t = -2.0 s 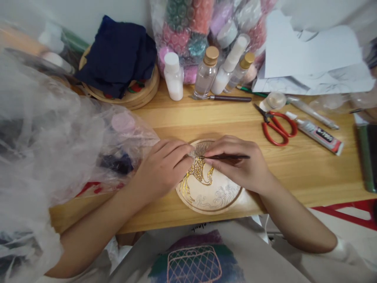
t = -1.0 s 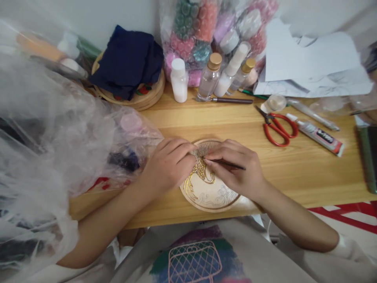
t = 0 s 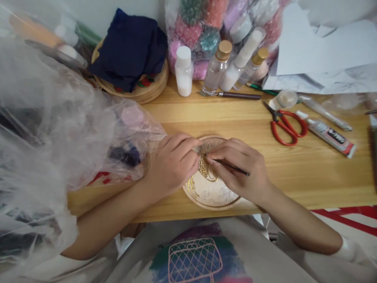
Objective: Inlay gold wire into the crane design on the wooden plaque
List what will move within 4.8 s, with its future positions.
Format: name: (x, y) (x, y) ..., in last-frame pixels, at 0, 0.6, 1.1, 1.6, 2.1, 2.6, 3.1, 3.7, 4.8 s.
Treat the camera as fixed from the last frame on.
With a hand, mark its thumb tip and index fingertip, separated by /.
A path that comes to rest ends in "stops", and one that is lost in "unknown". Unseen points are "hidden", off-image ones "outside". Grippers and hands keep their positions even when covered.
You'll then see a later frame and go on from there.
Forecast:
round wooden plaque with crane design: (213, 172) (213, 172) (213, 172) (213, 172) (216, 177) (216, 181) stops
black tweezers: (228, 165) (228, 163) (234, 154) (244, 140) (247, 144) (251, 147) (239, 156) (235, 156) (233, 158)
left hand: (199, 154)/(195, 162) (196, 157)/(195, 161) (197, 156)/(195, 160) (197, 156)/(195, 158) (204, 156)/(200, 156) (204, 158)/(200, 158) (203, 158)/(199, 157) (203, 158)/(200, 157) (204, 160)/(201, 165)
right hand: (211, 159)/(209, 164) (211, 158)/(210, 163) (213, 153)/(214, 156) (219, 140)/(222, 141) (225, 146)/(227, 148) (229, 149)/(230, 151) (218, 159)/(218, 160) (215, 158)/(214, 159) (216, 158)/(213, 161)

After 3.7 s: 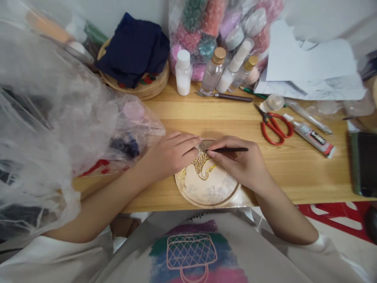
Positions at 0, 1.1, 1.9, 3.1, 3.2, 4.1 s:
black tweezers: (226, 150) (224, 152) (224, 152) (239, 137) (240, 137) (248, 141)
left hand: (197, 152)/(195, 152) (199, 153)/(195, 158) (200, 157)/(197, 163) (199, 156)/(199, 160) (200, 155)/(199, 158) (202, 156)/(201, 156)
right hand: (208, 152)/(207, 153) (209, 152)/(207, 155) (209, 152)/(206, 154) (218, 139)/(221, 141) (219, 140)/(221, 141) (223, 144)/(226, 146)

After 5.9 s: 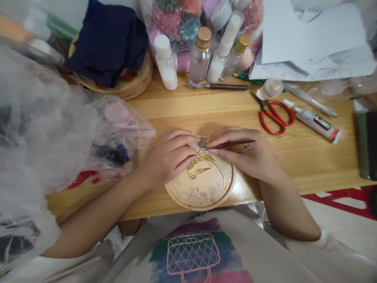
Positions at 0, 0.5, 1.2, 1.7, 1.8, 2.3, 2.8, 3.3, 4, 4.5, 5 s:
round wooden plaque with crane design: (200, 173) (195, 171) (195, 169) stops
left hand: (197, 155)/(196, 155) (191, 154)/(198, 151) (199, 152)/(201, 149) (198, 150)/(199, 150) stops

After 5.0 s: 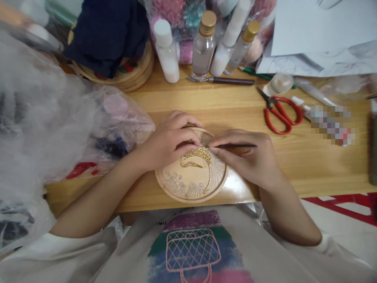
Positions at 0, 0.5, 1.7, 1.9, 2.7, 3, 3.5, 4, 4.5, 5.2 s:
black tweezers: (232, 145) (234, 145) (234, 146) (234, 146) (232, 147) (232, 148) (231, 149) (231, 148) (231, 147) (237, 135)
right hand: (211, 148)/(208, 149) (211, 150)/(210, 148) (212, 151)/(210, 151) (211, 151)/(210, 151) (212, 151)/(208, 151) (212, 151)/(208, 152) (212, 150)/(209, 152) (212, 149)/(208, 152) (211, 149)/(209, 148) (230, 131)/(221, 122)

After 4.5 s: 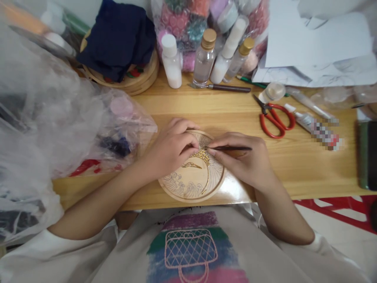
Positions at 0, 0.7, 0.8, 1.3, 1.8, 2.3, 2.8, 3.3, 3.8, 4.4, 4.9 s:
black tweezers: (229, 148) (234, 137) (235, 137) (232, 149) stops
red-handled scissors: (273, 116) (273, 116) (273, 116) (273, 116) (273, 116) (273, 116) (269, 123) hidden (256, 113) (258, 124) (253, 145)
glue tube: (316, 129) (316, 129) (316, 129) (316, 129) (316, 129) (305, 121) (305, 125) (305, 129) (305, 134) stops
right hand: (210, 150)/(208, 150) (228, 134)/(220, 125) (232, 135)/(223, 126) (246, 147)/(232, 139) (270, 128)/(267, 122) (292, 121)/(292, 115) (268, 134)/(279, 123) unknown

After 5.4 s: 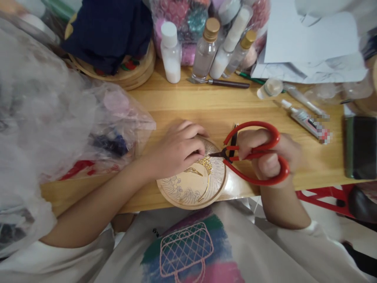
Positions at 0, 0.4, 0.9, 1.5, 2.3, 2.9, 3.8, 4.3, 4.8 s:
red-handled scissors: (254, 148) (247, 154) (243, 161) (229, 168) (234, 161) (232, 156) (263, 150) hidden (275, 124)
left hand: (203, 153)/(201, 157) (202, 153)/(201, 157) (202, 152)/(201, 155) (205, 153)/(205, 155) (204, 153)/(202, 155) (204, 154)/(204, 155) (206, 145)/(207, 141) (230, 130)/(219, 150) (210, 114)/(208, 129)

